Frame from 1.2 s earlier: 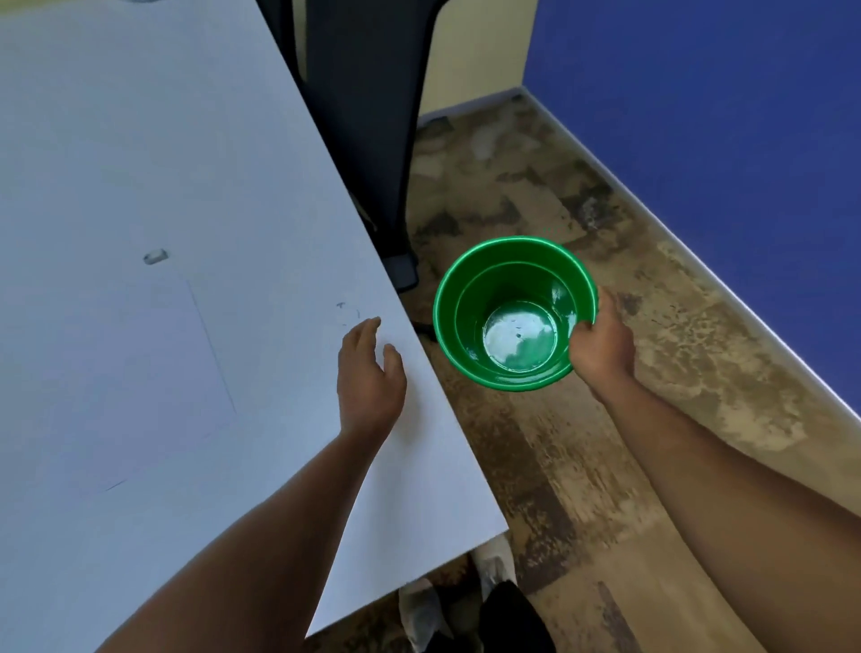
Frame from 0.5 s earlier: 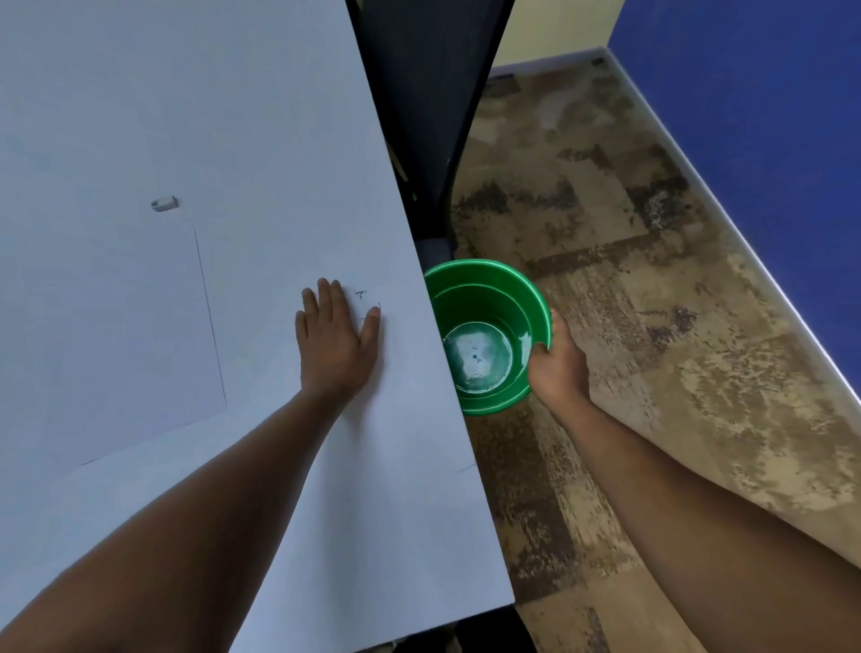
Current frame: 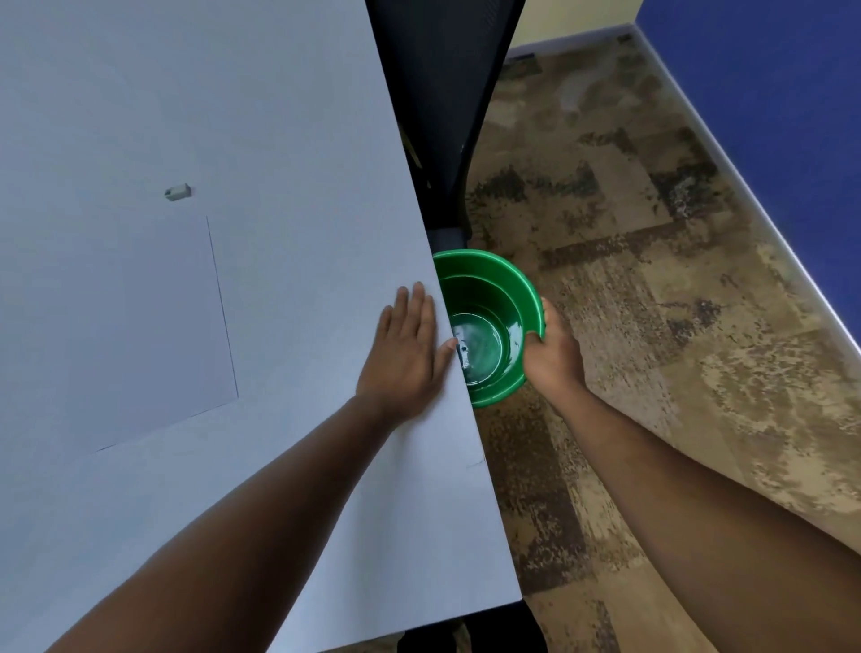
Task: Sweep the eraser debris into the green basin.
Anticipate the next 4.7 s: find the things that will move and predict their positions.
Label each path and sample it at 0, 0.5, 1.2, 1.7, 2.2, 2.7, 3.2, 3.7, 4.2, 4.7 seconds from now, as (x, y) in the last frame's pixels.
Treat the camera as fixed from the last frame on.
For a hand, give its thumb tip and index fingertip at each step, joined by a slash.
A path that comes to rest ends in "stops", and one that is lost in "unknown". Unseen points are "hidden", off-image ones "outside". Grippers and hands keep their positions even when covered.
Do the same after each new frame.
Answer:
green plastic basin: (468, 327) (467, 334) (475, 336) (478, 332) (477, 333) (505, 356) (555, 457) (586, 556) (553, 553) (507, 549)
dark eraser debris: (401, 296) (429, 303) (435, 297) hidden hidden hidden hidden hidden hidden hidden
left hand: (451, 336)/(425, 291) (427, 333)/(379, 301) (445, 314)/(399, 282) (492, 340)/(460, 296) (522, 380)/(495, 332) (540, 422)/(537, 364) (563, 555)/(580, 492) outside/(580, 585) (488, 569)/(484, 562) (466, 561)/(456, 547)
right hand: (531, 333)/(539, 295) (530, 342)/(542, 303) (541, 345)/(555, 306) (544, 337)/(557, 301) (541, 341)/(553, 306) (572, 371)/(577, 342) (630, 503)/(638, 469) (672, 606)/(672, 568) (617, 579)/(616, 548) (555, 566)/(555, 553)

